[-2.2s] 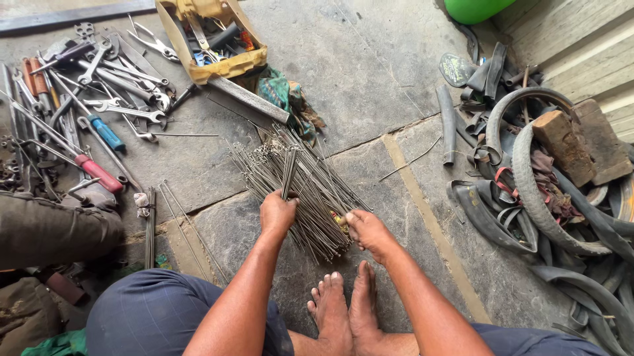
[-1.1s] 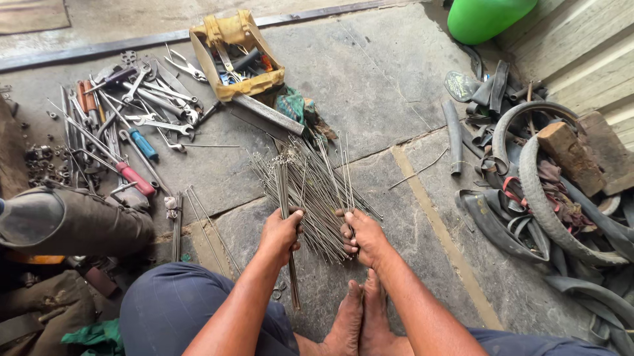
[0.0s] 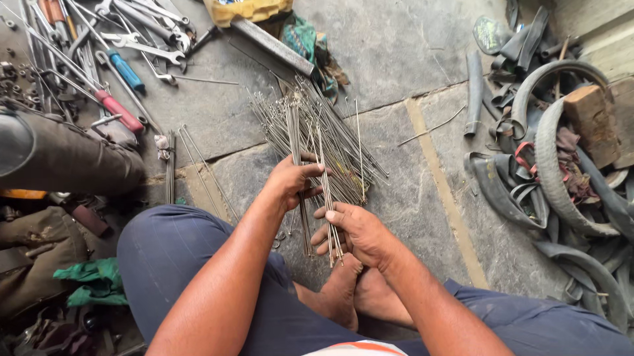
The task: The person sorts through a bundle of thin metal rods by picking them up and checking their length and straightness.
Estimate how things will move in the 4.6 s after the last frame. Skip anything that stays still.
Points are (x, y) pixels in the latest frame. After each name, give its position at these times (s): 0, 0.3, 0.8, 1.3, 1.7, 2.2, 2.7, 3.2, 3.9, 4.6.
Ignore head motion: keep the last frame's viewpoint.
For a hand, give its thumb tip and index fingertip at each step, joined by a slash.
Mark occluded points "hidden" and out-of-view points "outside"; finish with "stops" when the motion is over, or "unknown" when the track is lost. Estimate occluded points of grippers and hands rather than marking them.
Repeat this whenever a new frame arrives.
small bunch of thin metal rods: (328, 196) (327, 193) (327, 187) (328, 184) (327, 183) (329, 182) (331, 182) (330, 185) (331, 182) (330, 170)
left hand: (320, 166)/(314, 158) (319, 163)/(316, 155) (326, 161)/(322, 164) (328, 162)/(325, 162) (325, 160)/(325, 160) (327, 161)/(328, 158) (327, 164)/(325, 159) (327, 167)/(322, 160) (327, 167)/(323, 159) (320, 152)/(324, 155)
right hand: (330, 211)/(317, 214) (327, 213)/(319, 215) (326, 210)/(321, 213) (326, 209)/(321, 210) (334, 201)/(320, 207) (335, 207)/(321, 206) (341, 205)/(322, 205) (338, 204)/(333, 209) (337, 204)/(331, 210) (333, 201)/(325, 204)

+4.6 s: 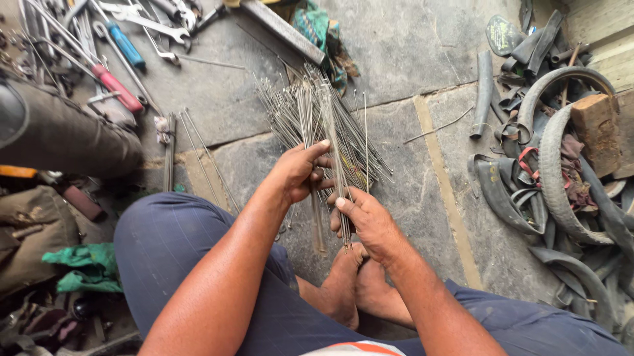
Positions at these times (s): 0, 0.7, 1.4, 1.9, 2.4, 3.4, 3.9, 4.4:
bundle of thin metal rods: (312, 170) (319, 172) (320, 177) (321, 180) (302, 182) stops
left hand: (326, 146)/(329, 149) (317, 144)/(326, 146) (377, 213)/(368, 207) (331, 158)/(329, 169) (306, 147)/(306, 160) (309, 150)/(309, 164) (311, 150)/(311, 164) (314, 152)/(313, 166)
right hand: (338, 199)/(329, 201) (330, 201)/(335, 202) (301, 185)/(306, 176) (309, 209)/(312, 204) (393, 179)/(395, 179) (373, 203)/(372, 198) (365, 210)/(368, 196) (363, 204)/(366, 196)

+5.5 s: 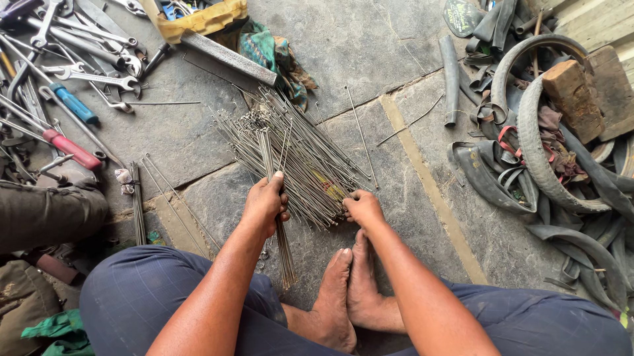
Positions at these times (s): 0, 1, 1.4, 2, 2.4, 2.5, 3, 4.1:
left hand: (279, 173)/(281, 187) (281, 174)/(283, 188) (281, 174)/(283, 189) (281, 174)/(283, 188) (281, 174)/(283, 188) (281, 174)/(283, 189) (280, 175)/(282, 189) (279, 173)/(279, 172)
right hand: (346, 200)/(346, 200) (340, 204)/(343, 202) (345, 200)/(346, 198) (342, 200)/(344, 196) (341, 200)/(346, 195) (341, 201)/(347, 195) (342, 206)/(343, 203) (328, 213)/(325, 222)

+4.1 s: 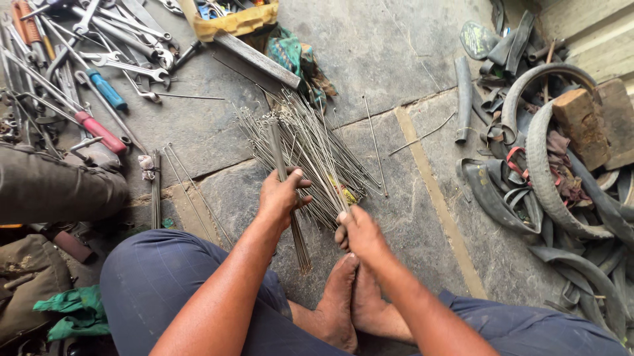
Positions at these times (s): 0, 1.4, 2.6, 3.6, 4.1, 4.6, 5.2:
bundle of thin metal rods: (288, 196) (286, 191) (267, 169) (305, 180) (307, 198) (310, 196) (306, 192)
small bunch of thin metal rods: (327, 168) (341, 162) (331, 173) (329, 190) (335, 199) (337, 199) (331, 193)
left hand: (299, 171)/(299, 170) (296, 171)/(293, 161) (276, 152)/(270, 153) (327, 169)/(321, 159) (331, 180)/(327, 168) (335, 182)/(328, 169) (327, 176)/(321, 163)
right hand: (343, 214)/(339, 223) (358, 205)/(357, 212) (354, 218)/(350, 226) (353, 226)/(327, 246) (350, 235)/(330, 231) (352, 237)/(332, 230) (351, 249)/(335, 239)

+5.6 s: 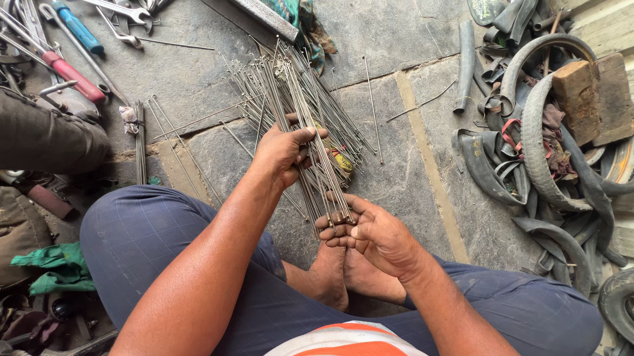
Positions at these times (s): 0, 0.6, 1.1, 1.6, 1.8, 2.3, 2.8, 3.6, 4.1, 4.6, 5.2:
bundle of thin metal rods: (292, 150) (306, 157) (322, 152) (410, 198) (405, 210) (323, 129) (220, 134) (244, 127) (246, 129) stops
small bunch of thin metal rods: (314, 144) (330, 149) hidden hidden hidden hidden hidden hidden hidden hidden hidden
left hand: (312, 130)/(302, 118) (327, 137)/(321, 126) (336, 131)/(338, 134) (447, 210)/(430, 201) (436, 220)/(415, 209) (344, 108)/(344, 126) (222, 103)/(232, 127) (252, 103)/(253, 124) (254, 105)/(254, 124) stops
right hand: (353, 226)/(329, 198) (339, 195)/(330, 197) (338, 196)/(336, 184) (385, 194)/(375, 178) (369, 205)/(373, 188) (341, 182)/(349, 181) (350, 177)/(356, 163) (349, 183)/(352, 183) (339, 192)/(346, 186) (329, 191)/(334, 190) (384, 178)/(385, 179)

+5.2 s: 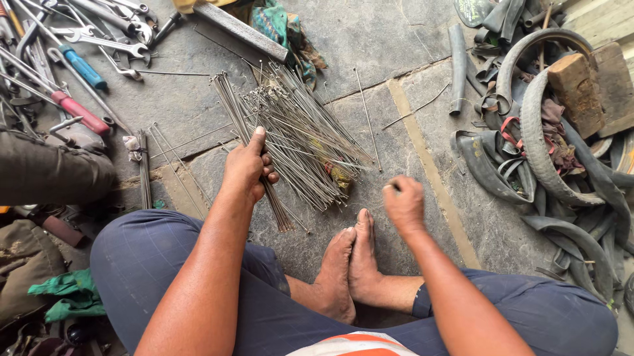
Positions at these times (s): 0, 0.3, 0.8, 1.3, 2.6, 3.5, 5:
bundle of thin metal rods: (253, 153) (254, 153) (257, 153) (267, 145) (253, 152) (259, 153) (239, 148)
left hand: (258, 129)/(261, 147) (259, 128)/(263, 146) (265, 131)/(266, 146) (289, 135)/(291, 136) (269, 146)/(264, 144) (274, 145)/(272, 146) (249, 138)/(248, 143)
right hand: (390, 186)/(390, 187) (436, 176)/(434, 175) (505, 150)/(508, 150) (303, 230)/(295, 221) (350, 188)/(356, 189) (492, 213)/(497, 215) (341, 207)/(346, 199)

